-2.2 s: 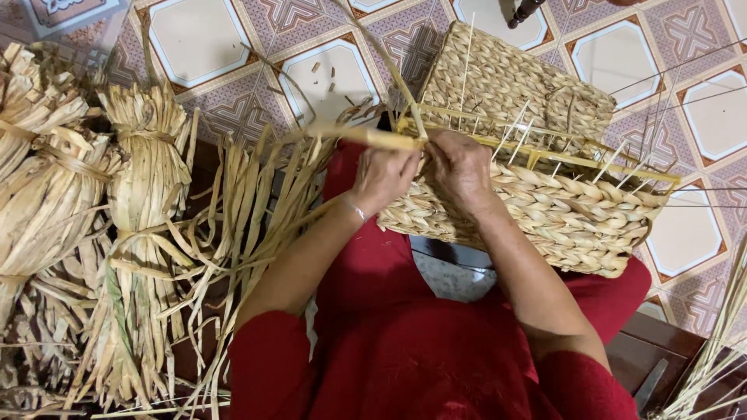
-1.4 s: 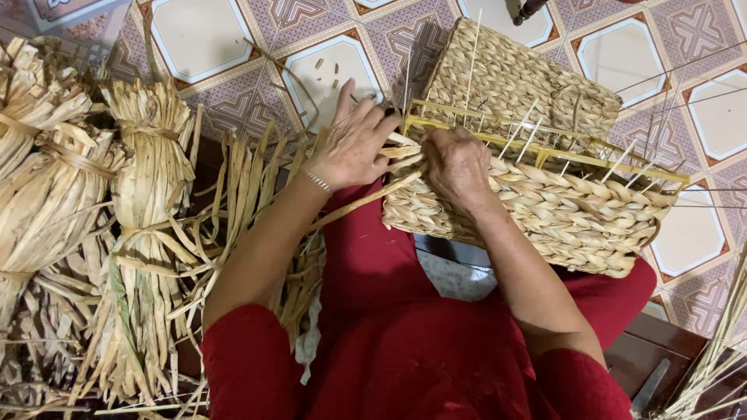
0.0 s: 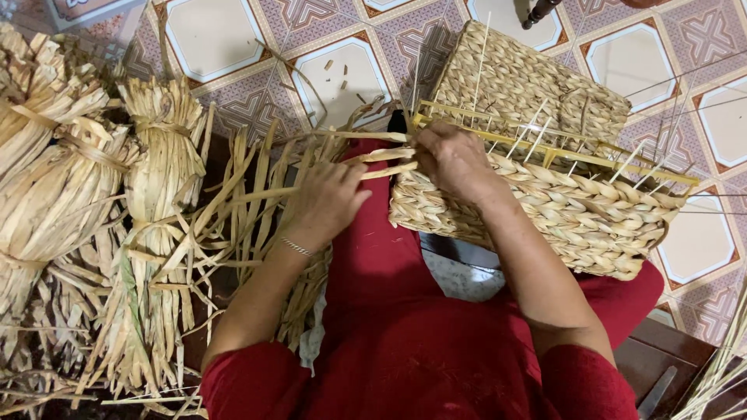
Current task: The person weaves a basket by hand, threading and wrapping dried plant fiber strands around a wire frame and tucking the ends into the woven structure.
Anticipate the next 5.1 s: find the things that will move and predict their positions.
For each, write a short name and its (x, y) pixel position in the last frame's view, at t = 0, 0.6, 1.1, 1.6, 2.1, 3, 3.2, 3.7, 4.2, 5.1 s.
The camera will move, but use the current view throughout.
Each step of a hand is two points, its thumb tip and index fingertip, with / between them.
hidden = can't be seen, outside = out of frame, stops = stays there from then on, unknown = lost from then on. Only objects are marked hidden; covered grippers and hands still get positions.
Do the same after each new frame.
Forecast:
dried fiber weaving strands: (376, 161) (375, 134) (379, 93) (378, 84) (440, 106) (472, 142) (484, 139) (394, 135) (379, 129) (381, 147)
left hand: (369, 194)/(360, 169) (378, 113)/(379, 106) (402, 151)/(397, 152) (407, 142)/(413, 135) (411, 138)/(422, 136) (390, 134)/(391, 138) (381, 130)/(394, 110) (339, 134)/(347, 115) (321, 107)/(312, 102) (391, 163)/(380, 147)
right hand: (416, 150)/(410, 142) (410, 149)/(417, 145) (420, 133)/(431, 121) (403, 155)/(420, 124) (388, 158)/(417, 145) (448, 137)/(447, 134) (466, 127)/(466, 127) (462, 137)/(463, 131) (456, 144)/(462, 127) (418, 138)/(412, 137)

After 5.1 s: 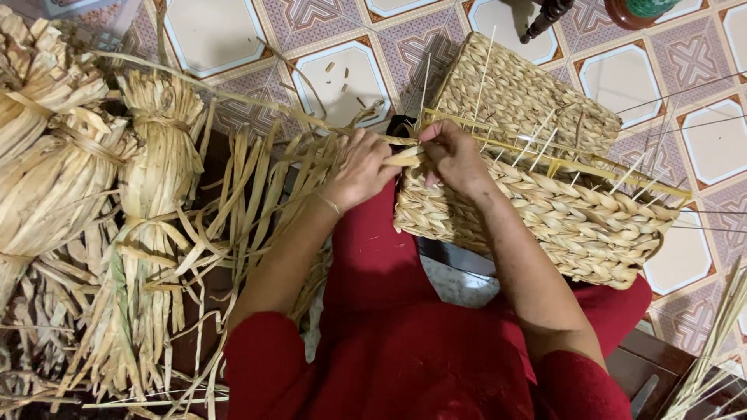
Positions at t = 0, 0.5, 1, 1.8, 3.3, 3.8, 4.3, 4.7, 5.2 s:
woven basket with yellow wire frame: (537, 204) (548, 206) (517, 146) (511, 212) (553, 248) (548, 233) (555, 249) (556, 248) (548, 238)
dried fiber weaving strands: (391, 152) (389, 115) (521, 77) (513, 254) (569, 273) (540, 264) (546, 280) (553, 303) (519, 281)
left hand: (400, 168)/(390, 152) (407, 111)/(403, 94) (401, 162)/(368, 113) (368, 264)/(358, 245) (616, 282)/(682, 293) (616, 237)/(641, 212) (562, 308)/(571, 304) (596, 355)/(661, 357) (514, 266)/(520, 262)
right hand: (428, 144)/(422, 144) (440, 127)/(441, 132) (654, 84)/(702, 98) (611, 280)/(629, 269) (623, 289)/(624, 278) (621, 287)/(617, 274) (617, 282)/(619, 278) (607, 296)/(608, 289) (614, 274)/(609, 272)

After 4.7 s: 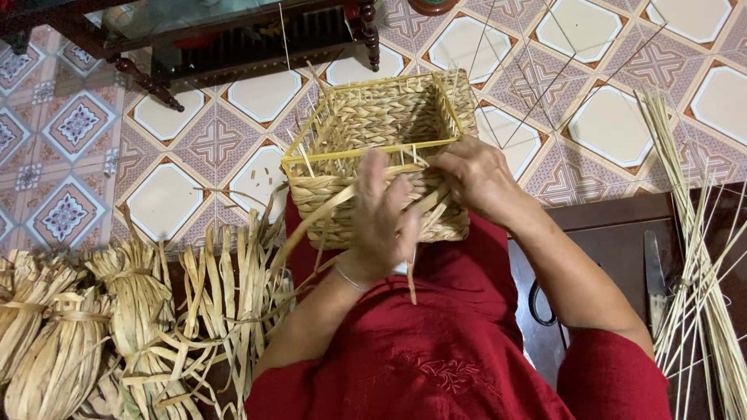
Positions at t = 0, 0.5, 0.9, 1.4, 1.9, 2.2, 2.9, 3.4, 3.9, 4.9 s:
woven basket with yellow wire frame: (376, 161) (378, 160) (376, 157) (380, 161) (382, 163) (381, 162) (382, 163) (382, 162) (381, 155) (375, 145)
dried fiber weaving strands: (379, 192) (395, 203) (380, 191) (380, 195) (367, 168) (380, 175) (374, 114) (379, 107) (430, 139) (434, 137)
left hand: (425, 204)/(415, 167) (390, 197)/(392, 191) (433, 233)/(419, 197) (380, 222)/(366, 210) (352, 142)/(345, 158) (365, 151)/(362, 149) (333, 66)/(327, 46) (380, 142)/(409, 120) (425, 164)/(425, 152) (386, 161)/(396, 166)
right hand: (443, 167)/(435, 161) (441, 150)/(441, 152) (424, 163)/(429, 154) (442, 191)/(427, 169) (429, 193)/(440, 183) (429, 199)/(445, 192) (437, 182)/(442, 177) (438, 178)/(445, 178) (430, 198)/(443, 188) (428, 192)/(445, 196)

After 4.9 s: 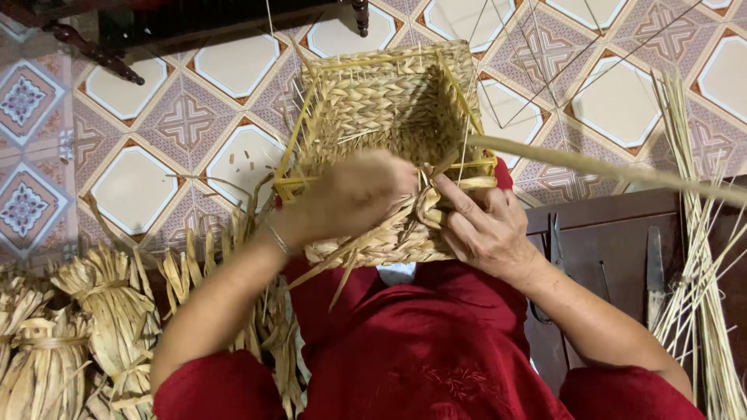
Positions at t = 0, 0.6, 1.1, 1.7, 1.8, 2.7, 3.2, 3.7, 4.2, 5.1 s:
woven basket with yellow wire frame: (383, 161) (389, 145) (389, 141) (391, 159) (395, 159) (402, 168) (401, 174) (406, 176) stops
dried fiber weaving strands: (455, 157) (477, 186) (448, 171) (386, 159) (382, 158) (412, 205) (408, 215) (417, 227) (430, 240) (447, 209)
left hand: (400, 190)/(411, 195) (440, 186)/(460, 189) (400, 155)/(408, 160) (344, 111)/(321, 110) (304, 108)/(289, 103) (411, 172)/(394, 171) (383, 194)/(380, 187) (424, 197)/(405, 204) (437, 290)/(451, 272) (452, 278)/(420, 248)
right hand: (445, 216)/(466, 225) (432, 221)/(453, 218) (435, 218)/(445, 201) (454, 213)/(453, 193) (459, 213)/(457, 191) (474, 189)/(489, 155) (479, 195)/(493, 151) (478, 197)/(502, 155) (456, 219)/(450, 228) (504, 200)/(502, 189)

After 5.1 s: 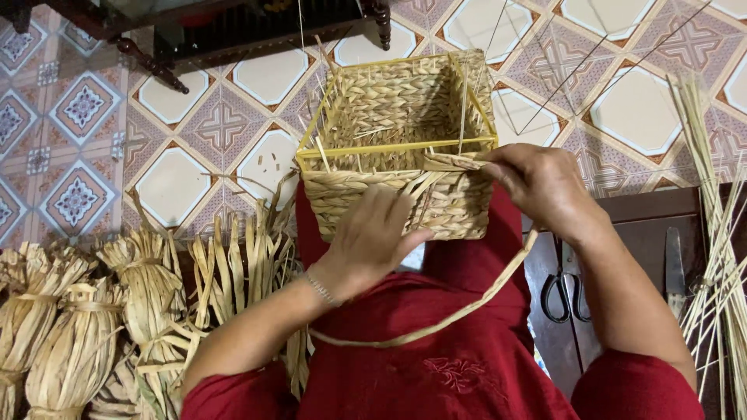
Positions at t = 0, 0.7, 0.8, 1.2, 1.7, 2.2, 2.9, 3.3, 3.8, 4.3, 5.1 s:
dried fiber weaving strands: (432, 175) (420, 170) (407, 166) (405, 168) (396, 165) (424, 163) (448, 175) (446, 190) (455, 191) (458, 198) (461, 196)
left hand: (435, 237)/(405, 210) (411, 176)/(411, 166) (398, 152)/(399, 159) (401, 168)/(393, 173) (406, 159)/(401, 166) (400, 140)/(401, 149) (416, 175)/(442, 157) (452, 140)/(458, 138) (441, 139)/(453, 127) (449, 168)/(458, 158) (447, 151)/(472, 115)
right hand: (485, 167)/(485, 160) (488, 163)/(498, 162) (487, 164)/(499, 165) (488, 161)/(500, 164) (489, 167)/(500, 168) (486, 172)/(501, 173) (485, 192)/(503, 196) (446, 226)/(472, 228) (463, 156)/(454, 136) (472, 172)/(481, 162) (457, 169)/(463, 159)

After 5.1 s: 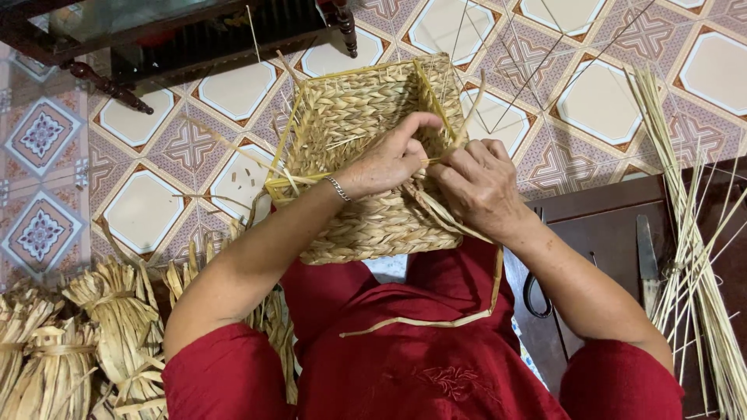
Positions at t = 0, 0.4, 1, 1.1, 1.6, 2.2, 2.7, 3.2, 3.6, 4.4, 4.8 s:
dried fiber weaving strands: (434, 204) (430, 204) (425, 189) (422, 186) (430, 195) (431, 194) (435, 194) (437, 188) (461, 187) (483, 196) (482, 181)
left hand: (416, 160)/(438, 122) (407, 158)/(443, 117) (415, 159)/(421, 160) (414, 159)/(424, 158) (404, 163)/(426, 165) (424, 162)/(426, 165) (413, 160)/(409, 176) (421, 155)/(425, 164) (419, 157)/(427, 161) (416, 184)/(423, 181) (415, 177)/(422, 175)
right hand: (427, 178)/(432, 168) (427, 181)/(432, 181) (435, 179)/(442, 182) (436, 180)/(435, 180) (444, 174)/(440, 172) (434, 195)/(422, 175) (462, 168)/(432, 145) (460, 174)/(470, 166) (512, 205)/(525, 203) (521, 217)/(515, 182) (457, 173)/(458, 152)

